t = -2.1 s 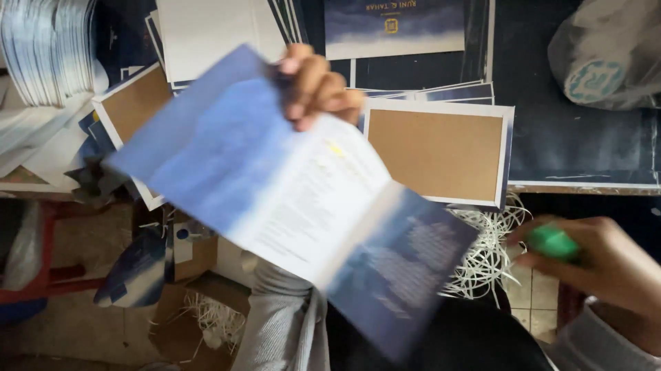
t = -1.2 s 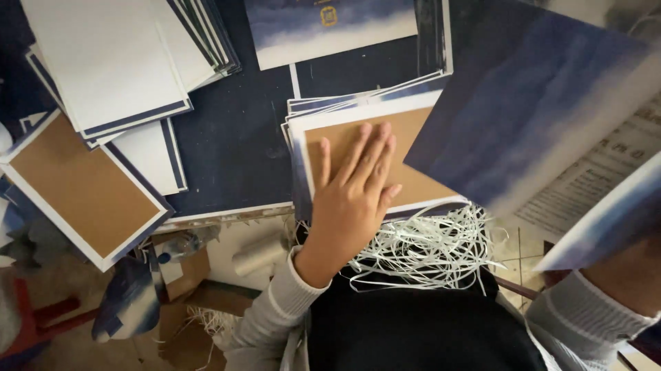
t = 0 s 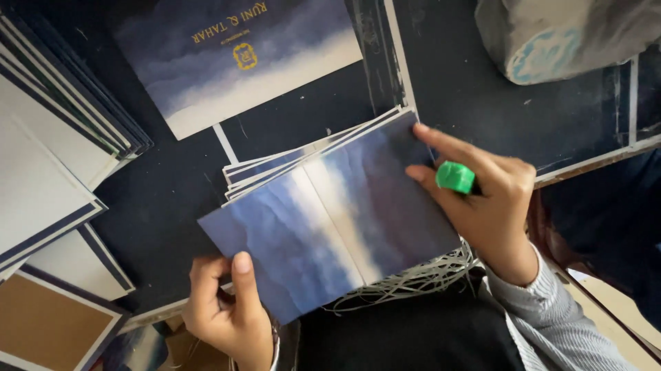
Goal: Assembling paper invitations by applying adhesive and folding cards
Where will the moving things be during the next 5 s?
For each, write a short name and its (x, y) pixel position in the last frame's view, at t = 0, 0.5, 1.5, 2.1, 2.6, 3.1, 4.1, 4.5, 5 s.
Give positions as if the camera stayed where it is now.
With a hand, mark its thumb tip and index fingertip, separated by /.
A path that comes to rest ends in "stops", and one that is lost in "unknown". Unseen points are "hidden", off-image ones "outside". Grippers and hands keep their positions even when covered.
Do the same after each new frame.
blue gatefold invitation card: (333, 218) (340, 224) (338, 220) (345, 221) (343, 219) (345, 221) (346, 222) (342, 210) (341, 202)
green highlighter: (455, 177) (451, 198) (443, 194) (458, 182) (445, 188) (440, 178) (501, 175) (489, 182) (468, 241)
left hand: (237, 255)/(245, 275) (256, 251)/(254, 272) (262, 240)/(259, 260) (268, 239)/(256, 268) (277, 241)/(258, 266) (277, 240)/(259, 271) (273, 233)/(249, 270) (268, 233)/(253, 271) (270, 231)/(256, 265)
right hand: (409, 168)/(427, 129) (412, 180)/(427, 150) (412, 173)/(422, 147) (418, 167)/(434, 143) (419, 169)/(421, 147) (423, 169)/(420, 140) (449, 192)/(444, 147) (440, 211)/(449, 209) (452, 270)/(458, 259)

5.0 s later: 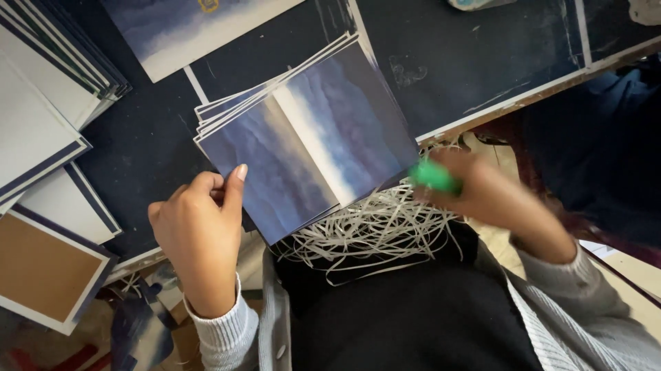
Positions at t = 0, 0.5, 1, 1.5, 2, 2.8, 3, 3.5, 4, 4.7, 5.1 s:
blue gatefold invitation card: (308, 142) (308, 143) (308, 140) (307, 145) (309, 142) (310, 145) (300, 146) (293, 145) (292, 149) (338, 135) (276, 153)
green highlighter: (436, 177) (448, 150) (414, 223) (437, 122) (434, 115) (353, 41) (374, 117) (295, 204) (307, 204) (301, 178) (298, 163)
left hand: (240, 169)/(228, 202) (240, 170)/(229, 201) (241, 166)/(229, 200) (239, 167)/(227, 197) (240, 168)/(228, 197) (246, 173)/(221, 206) (276, 213)/(249, 211) (290, 229)/(249, 249) (197, 241)/(190, 227) (359, 222)/(355, 171) (280, 221)/(292, 234)
right hand: (422, 207)/(428, 197) (414, 168)/(422, 149) (429, 232)/(412, 217) (405, 141)/(431, 149) (402, 144)/(427, 149) (358, 49)/(336, 33) (373, 113)/(335, 108) (293, 185)/(246, 204) (289, 218)/(237, 229) (615, 82)/(572, 107) (321, 190)/(299, 145)

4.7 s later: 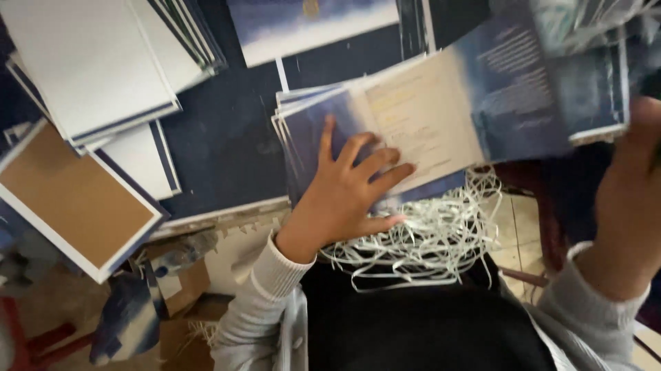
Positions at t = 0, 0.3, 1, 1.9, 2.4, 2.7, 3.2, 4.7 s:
blue gatefold invitation card: (413, 129) (365, 131) (385, 119) (365, 129) (356, 138) (360, 140) (283, 165) (283, 165)
green highlighter: (366, 165) (371, 147) (316, 139) (639, 161) (352, 151) (355, 147) (550, 110) (347, 198)
blue invitation cover with brown board backing: (314, 23) (314, 23) (314, 23) (314, 23) outside outside (376, 147) (382, 142)
blue gatefold invitation card: (91, 62) (91, 62) (91, 62) (91, 62) (91, 62) (91, 62) (91, 62) (418, 53)
left hand: (403, 219)/(412, 169) (346, 196)/(350, 213) (278, 216)/(263, 198) (273, 222)/(274, 174) (305, 55)/outside (284, 8)/outside (364, 192)/(377, 167) (336, 166)/(316, 126)
right hand: (659, 123)/(615, 143) (385, 176)/(378, 131) (338, 148)/(321, 124) (626, 130)/(624, 117) (355, 158)/(358, 136) (365, 156)/(361, 133) (532, 91)/(524, 84) (359, 179)/(359, 171)

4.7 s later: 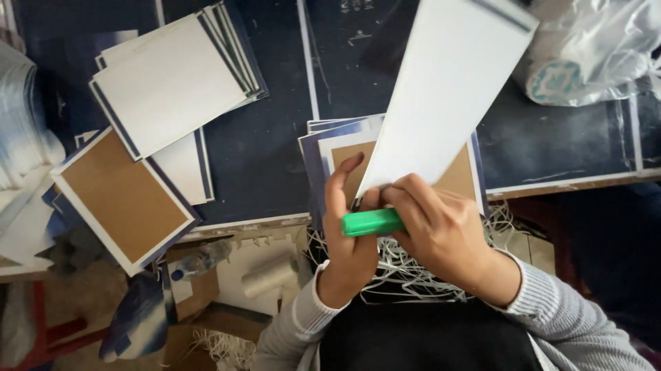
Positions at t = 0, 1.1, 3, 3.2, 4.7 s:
green highlighter: (374, 222) (516, 254) (415, 283) (549, 239) (571, 183)
blue invitation cover with brown board backing: (405, 170) (405, 170) (405, 170) (405, 170) (384, 164)
blue gatefold invitation card: (446, 98) (135, 127) (109, 247) (238, 204) (487, 222)
left hand: (369, 192)/(353, 155) (118, 209)/(94, 201) (161, 142)/(190, 139) (322, 135)/(380, 142) (405, 207)/(401, 172)
right hand: (386, 205)/(387, 198) (497, 271)/(504, 274) (421, 293)/(413, 274) (491, 249)/(506, 241) (612, 210)/(639, 159)

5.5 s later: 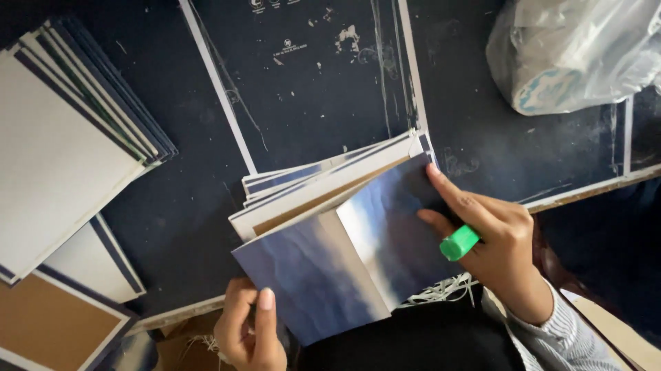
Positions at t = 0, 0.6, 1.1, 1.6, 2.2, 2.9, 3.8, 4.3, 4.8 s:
green highlighter: (460, 243) (449, 226) (450, 223) (466, 212) (460, 213) (434, 211) (487, 193) (444, 243) (316, 209)
blue gatefold invitation card: (353, 253) (347, 237) (347, 233) (353, 232) (351, 232) (350, 230) (343, 225) (344, 222) (344, 239)
left hand: (267, 294)/(273, 310) (270, 266)/(269, 281) (271, 263)/(269, 280) (269, 259)/(268, 284) (268, 258)/(268, 279) (275, 254)/(269, 281) (314, 280)/(259, 272) (324, 278)/(255, 282) (328, 306)/(277, 311)
right hand: (422, 208)/(433, 173) (416, 195)/(425, 161) (419, 192)/(426, 161) (428, 186)/(440, 154) (423, 186)/(433, 156) (414, 193)/(420, 155) (438, 223)/(454, 229) (471, 232)/(420, 230) (339, 200)/(334, 209)

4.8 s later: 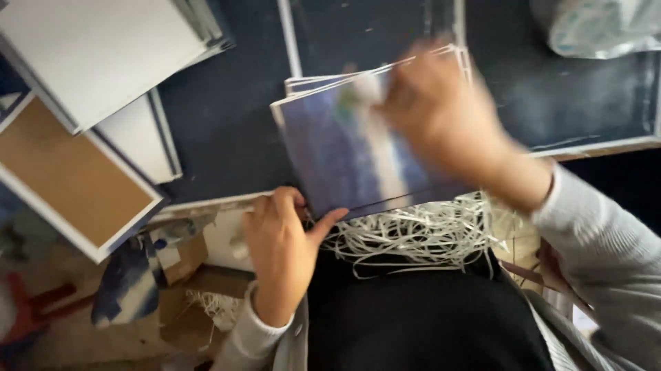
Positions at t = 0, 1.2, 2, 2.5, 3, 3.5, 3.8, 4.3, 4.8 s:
green highlighter: (353, 101) (466, 137) (440, 174) (370, 229) outside outside (654, 101) (643, 101) (475, 106)
blue gatefold invitation card: (374, 139) (388, 133) (385, 119) (384, 142) (396, 137) (385, 135) (395, 139) (399, 131) (391, 138)
left hand: (347, 213)/(299, 208) (398, 206)/(331, 121) (327, 194)/(318, 182) (320, 197)/(319, 222) (316, 197)/(307, 203) (313, 197)/(303, 193) (361, 205)/(324, 170) (337, 167)/(298, 156) (351, 146)/(303, 130)
right hand: (376, 94)/(370, 102) (423, 175)/(469, 108) (439, 165)/(462, 122) (376, 239)/(355, 189) (652, 159)/outside (426, 87)/(433, 63) (392, 208)/(380, 202) (625, 103)/(602, 97) (449, 121)/(486, 107)

